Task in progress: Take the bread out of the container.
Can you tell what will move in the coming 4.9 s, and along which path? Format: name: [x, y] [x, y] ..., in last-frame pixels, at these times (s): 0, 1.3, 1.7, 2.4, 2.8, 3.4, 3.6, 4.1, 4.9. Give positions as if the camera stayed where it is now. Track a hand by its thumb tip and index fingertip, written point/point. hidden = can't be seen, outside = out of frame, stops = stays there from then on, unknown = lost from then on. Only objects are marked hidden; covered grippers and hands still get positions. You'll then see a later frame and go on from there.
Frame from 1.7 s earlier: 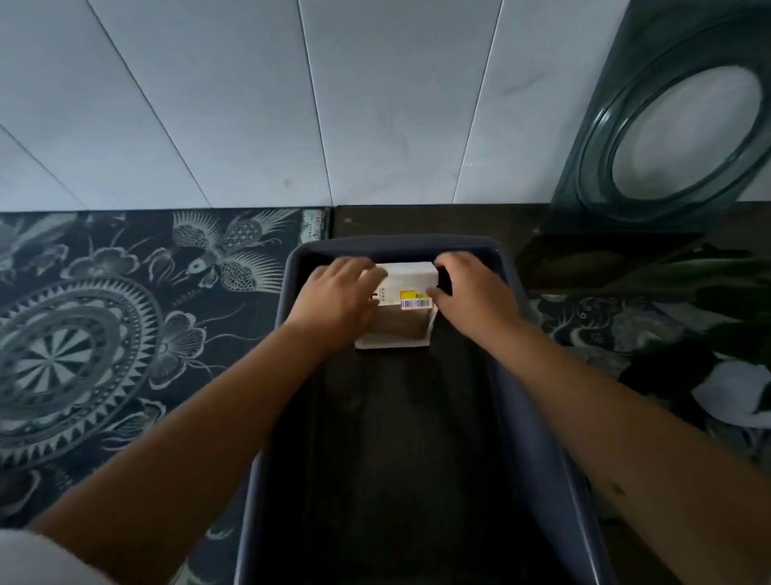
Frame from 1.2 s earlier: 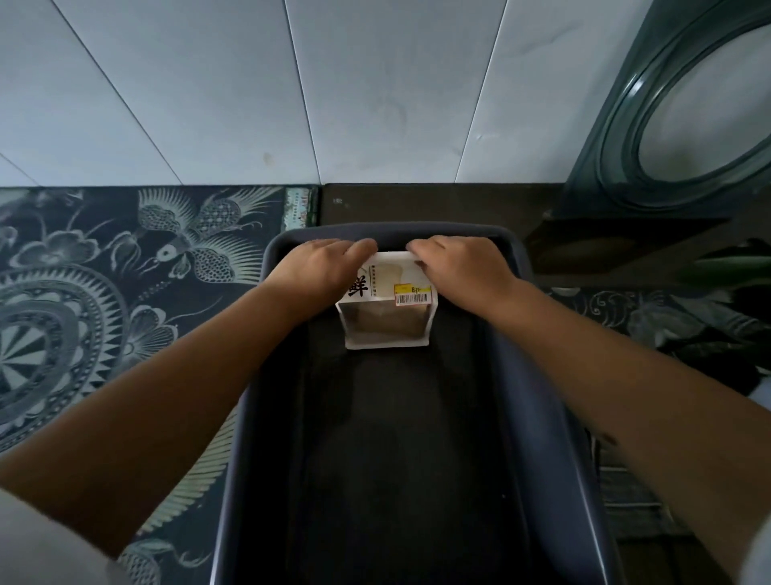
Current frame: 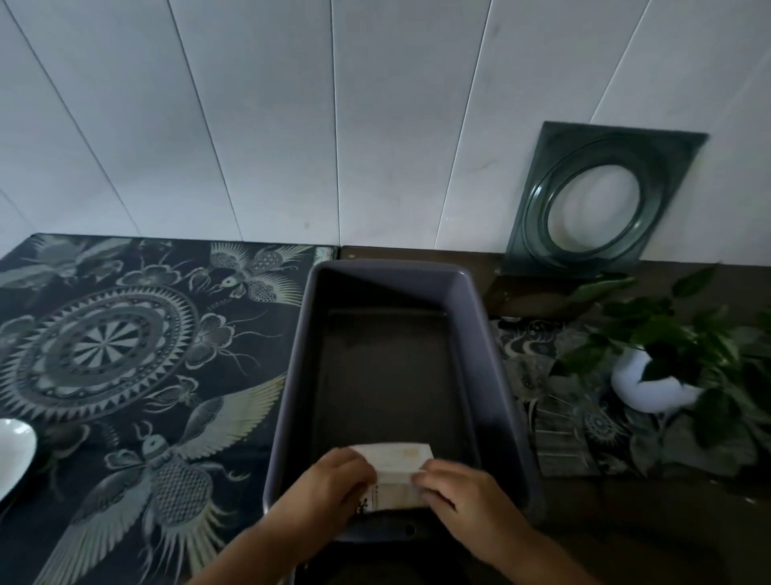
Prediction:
white paper bread bag: [389, 476] [386, 481] [389, 481] [392, 486] [386, 483] [378, 481] [374, 485] [374, 489] [382, 488]
left hand: [368, 487]/[376, 484] [356, 488]/[359, 481] [369, 485]/[376, 463] [387, 470]/[386, 470] [371, 475]/[365, 480] [343, 496]/[345, 481] [355, 489]/[346, 489] [350, 483]/[362, 458] [357, 466]/[376, 440]
right hand: [418, 488]/[410, 484] [420, 475]/[418, 472] [400, 475]/[411, 475] [391, 474]/[398, 469] [406, 468]/[399, 464] [422, 500]/[437, 493] [405, 505]/[408, 482] [393, 477]/[402, 464] [396, 443]/[393, 459]

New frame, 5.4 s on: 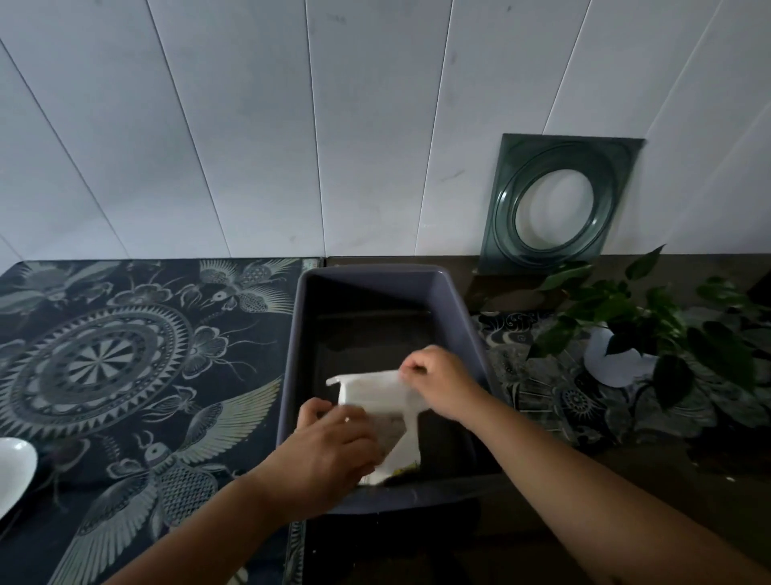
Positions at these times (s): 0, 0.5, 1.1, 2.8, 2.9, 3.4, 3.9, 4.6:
white paper bread bag: [382, 425] [376, 422] [379, 426] [379, 429] [381, 428] [391, 431] [382, 444] [380, 446]
stack of brown bread slices: hidden hidden hidden hidden hidden hidden [370, 434] [434, 408]
left hand: [368, 469]/[379, 462] [360, 461]/[346, 431] [346, 418]/[331, 420] [317, 496]/[339, 479] [319, 487]/[340, 474] [356, 478]/[369, 445] [374, 457]/[354, 384] [411, 400]/[401, 369]
right hand: [398, 373]/[399, 380] [381, 434]/[393, 425] [427, 408]/[423, 404] [356, 458]/[356, 451] [352, 455]/[355, 438] [351, 452]/[355, 434] [378, 435]/[371, 422] [471, 404]/[479, 319]

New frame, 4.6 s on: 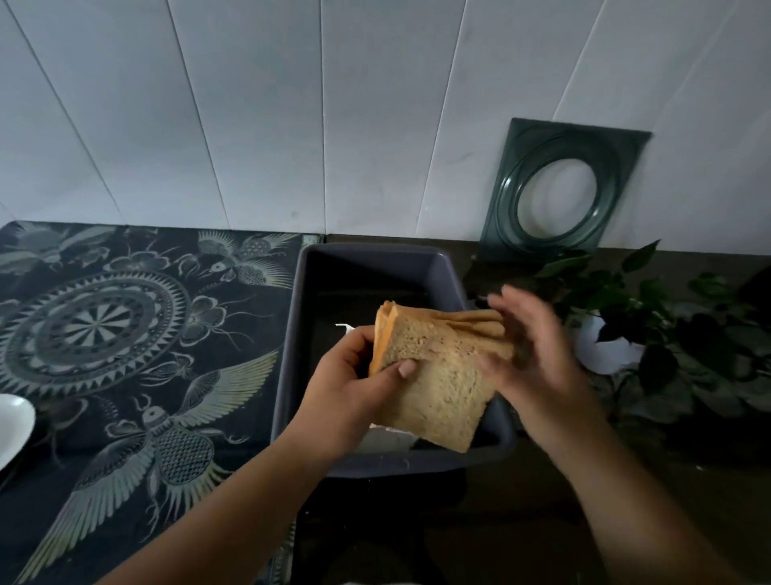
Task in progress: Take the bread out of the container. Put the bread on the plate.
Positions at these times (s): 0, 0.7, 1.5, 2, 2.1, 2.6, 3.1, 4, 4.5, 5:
stack of brown bread slices: [436, 374] [422, 485] outside hidden hidden hidden hidden outside outside outside
left hand: [414, 366]/[404, 338] [392, 495]/[393, 471] unknown
right hand: [475, 366]/[484, 292] [460, 466]/[439, 444] outside unknown

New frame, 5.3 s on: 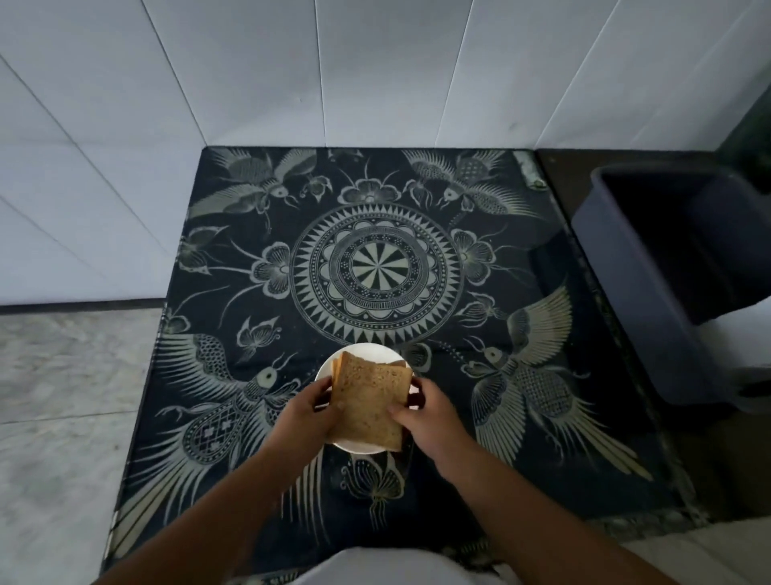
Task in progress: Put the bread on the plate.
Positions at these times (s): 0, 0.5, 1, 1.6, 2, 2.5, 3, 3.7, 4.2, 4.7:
stack of brown bread slices: [367, 402] [364, 366] [365, 366] [368, 376] [367, 378] [370, 379] [368, 389] stops
left hand: [340, 405]/[340, 376] [343, 380]/[351, 356] [351, 384]/[339, 345] [361, 402]/[332, 360] [366, 403]/[339, 362] [366, 405]/[339, 367] [359, 431]/[344, 400] [356, 433]/[343, 404] [352, 434]/[342, 404] [350, 415]/[348, 380]
right hand: [388, 407]/[399, 381] [375, 379]/[384, 355] [371, 383]/[390, 357] [378, 391]/[388, 370] [375, 394]/[390, 365] [381, 396]/[400, 366] [381, 417]/[395, 384] [373, 425]/[388, 397] [374, 426]/[388, 397] [368, 407]/[384, 371]

